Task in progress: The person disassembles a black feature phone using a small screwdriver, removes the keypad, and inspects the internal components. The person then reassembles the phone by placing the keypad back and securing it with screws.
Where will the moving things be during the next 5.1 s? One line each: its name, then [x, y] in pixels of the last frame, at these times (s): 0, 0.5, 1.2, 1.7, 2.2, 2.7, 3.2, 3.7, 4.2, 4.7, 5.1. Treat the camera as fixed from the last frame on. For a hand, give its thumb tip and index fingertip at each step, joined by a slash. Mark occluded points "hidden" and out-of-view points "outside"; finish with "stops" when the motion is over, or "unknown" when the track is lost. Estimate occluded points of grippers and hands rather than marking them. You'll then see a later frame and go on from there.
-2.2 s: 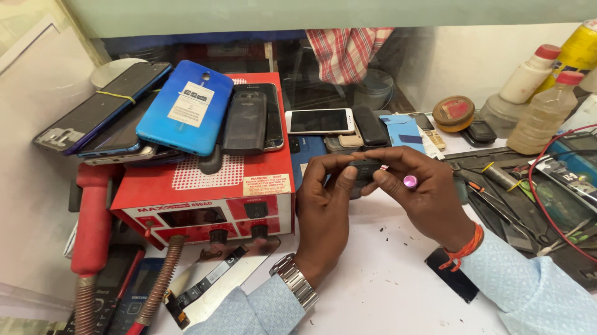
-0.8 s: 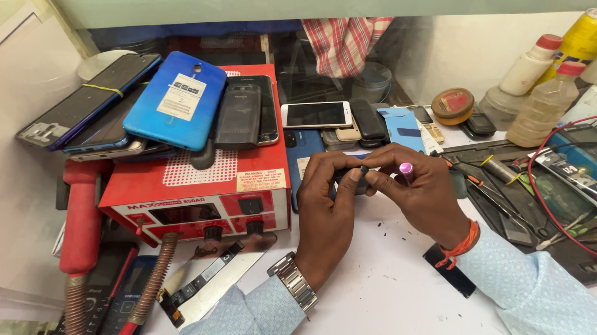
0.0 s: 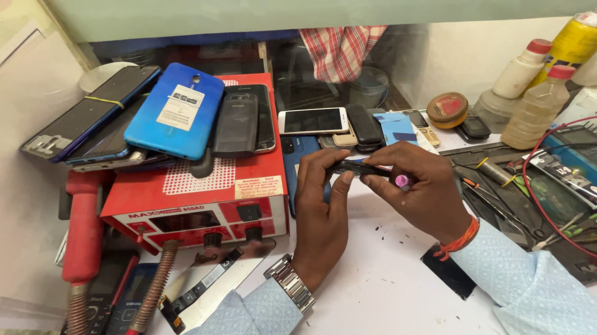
black feature phone: [360, 170] [363, 172] [363, 172] [361, 169] [369, 174] [371, 179] [358, 163] [368, 169] [361, 171] [354, 165] [356, 166]
small purple screwdriver: [402, 181] [398, 187] [403, 185] [413, 195] [401, 196] [411, 199] [406, 183] [410, 198] [403, 196] [410, 181] [409, 181]
left hand: [349, 172]/[346, 154] [355, 175]/[351, 160] [353, 174]/[349, 163] [349, 172]/[347, 160] [357, 177]/[366, 160] [360, 182]/[361, 171] [323, 166]/[327, 154] [364, 179]/[355, 162] [360, 180]/[350, 170] [350, 173]/[341, 165] [352, 172]/[343, 163]
right hand: [365, 182]/[368, 162] [364, 182]/[367, 163] [363, 182]/[370, 162] [371, 180]/[381, 160] [364, 182]/[368, 165] [370, 188]/[376, 174] [370, 177]/[373, 153] [372, 177]/[378, 159] [365, 177]/[375, 160] [367, 172]/[373, 147] [378, 163]/[375, 148]

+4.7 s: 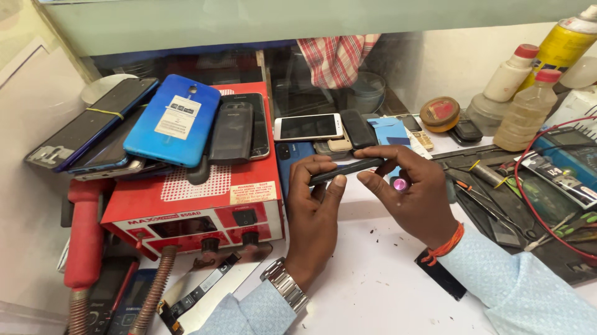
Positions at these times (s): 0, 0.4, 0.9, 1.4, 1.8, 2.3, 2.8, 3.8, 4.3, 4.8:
black feature phone: [346, 169] [348, 170] [349, 184] [368, 209] [351, 193] [362, 180] [349, 210] [340, 236] [356, 248] [359, 263]
small purple screwdriver: [400, 184] [400, 185] [399, 199] [416, 196] [432, 164] [389, 186] [371, 208] [361, 202] [364, 204] [412, 145]
left hand: [342, 177]/[334, 170] [344, 176]/[336, 168] [359, 187]/[349, 176] [366, 193]/[359, 198] [340, 175]/[342, 181] [337, 174]/[323, 152] [333, 174]/[336, 174] [311, 169]/[328, 158] [298, 170]/[324, 159] [312, 178]/[332, 159]
right hand: [358, 176]/[364, 152] [370, 168]/[366, 153] [367, 178]/[359, 168] [375, 185]/[378, 193] [404, 148]/[383, 144] [357, 185]/[357, 178] [343, 214]/[333, 181] [339, 220]/[332, 199] [342, 223]/[339, 213] [390, 156]/[384, 124]

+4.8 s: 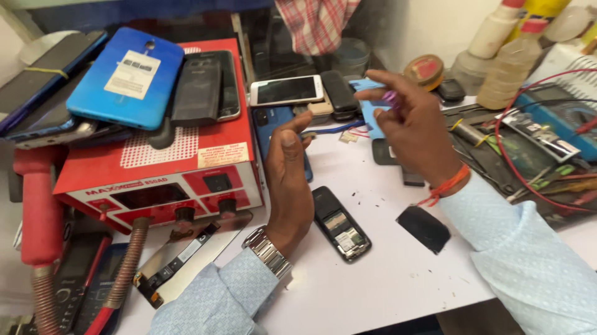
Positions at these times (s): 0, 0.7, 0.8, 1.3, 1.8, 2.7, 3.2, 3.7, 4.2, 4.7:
small purple screwdriver: [393, 100] [493, 299] [475, 272] [459, 221] [351, 146] [364, 172] [360, 156] [376, 134] [383, 133] [381, 134]
left hand: [286, 136]/[310, 118] [292, 135]/[316, 119] [288, 134]/[313, 118] [287, 133]/[309, 113] [281, 132]/[306, 118] [295, 136]/[316, 120] [308, 134]/[317, 120] [328, 144]/[332, 142] [315, 135]/[327, 135] [315, 136]/[325, 132]
right hand: [371, 114]/[364, 79] [456, 287]/[468, 248] [442, 268]/[453, 229] [449, 217]/[443, 185] [341, 141]/[334, 129] [354, 200]/[361, 191] [348, 170]/[357, 174] [349, 151]/[339, 139] [351, 146]/[339, 122] [347, 148]/[338, 126]

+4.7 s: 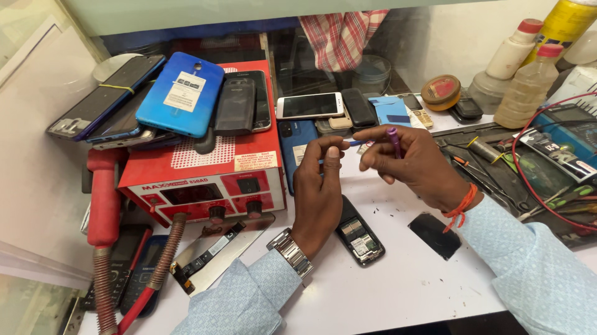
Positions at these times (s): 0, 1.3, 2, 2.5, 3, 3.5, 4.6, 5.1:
left hand: [336, 148]/[345, 144] [336, 147]/[343, 143] [342, 152]/[342, 142] [364, 166]/[357, 152] [360, 164]/[354, 154] [350, 161]/[347, 158] [336, 149]/[343, 133] [340, 153]/[335, 138]
right hand: [365, 160]/[357, 140] [367, 162]/[360, 139] [366, 157]/[360, 152] [368, 152]/[360, 149] [364, 154]/[355, 147] [366, 149]/[349, 144] [382, 127]/[364, 142] [363, 151]/[359, 146]

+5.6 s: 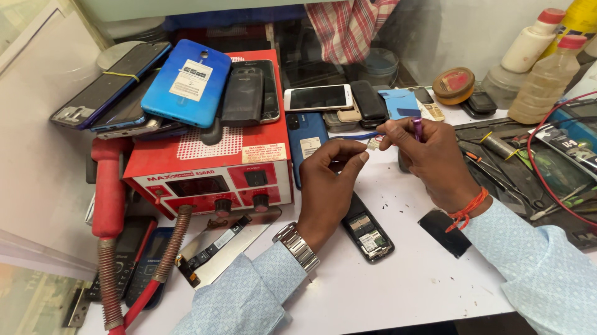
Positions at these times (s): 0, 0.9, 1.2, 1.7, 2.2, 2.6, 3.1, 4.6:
small purple screwdriver: [418, 134] [415, 132] [413, 132] [413, 132] [416, 139] [418, 143] [410, 150] [413, 219]
left hand: [366, 156]/[365, 150] [353, 141]/[355, 168] [370, 156]/[366, 158] [366, 150]/[370, 150] [369, 148]/[376, 154] [366, 145]/[373, 153] [345, 140]/[369, 148] [329, 142]/[360, 156]
right hand: [390, 126]/[380, 134] [391, 120]/[376, 138] [389, 119]/[374, 138] [390, 120]/[373, 138] [382, 136]/[368, 129] [377, 152]/[369, 145] [372, 152]/[370, 145] [395, 235]/[384, 229]

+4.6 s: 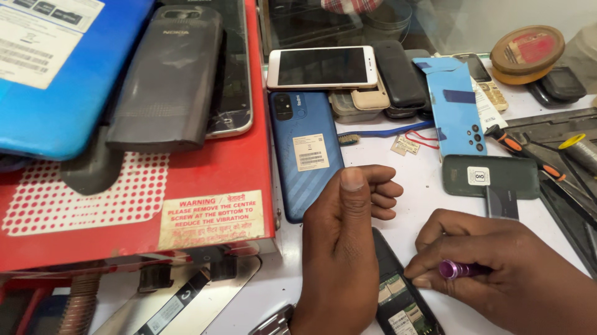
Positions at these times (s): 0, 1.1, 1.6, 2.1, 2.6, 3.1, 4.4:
black feature phone: [398, 293] [398, 293] [398, 293] [398, 293] [398, 293] [403, 305] [389, 296]
small purple screwdriver: [461, 270] [484, 246] [476, 254] [478, 258] [475, 258] [491, 278] [470, 249]
left hand: [349, 168]/[394, 180] [353, 172]/[396, 184] [358, 173]/[398, 186] [359, 174]/[400, 187] [362, 174]/[402, 188] [425, 263]/[446, 246] [447, 284]/[441, 268]
right hand: [430, 291]/[414, 279] [510, 248]/[475, 241] [491, 256]/[470, 259] [492, 263]/[468, 259] [485, 264]/[463, 260] [469, 321]/[485, 262] [441, 281]/[454, 251]

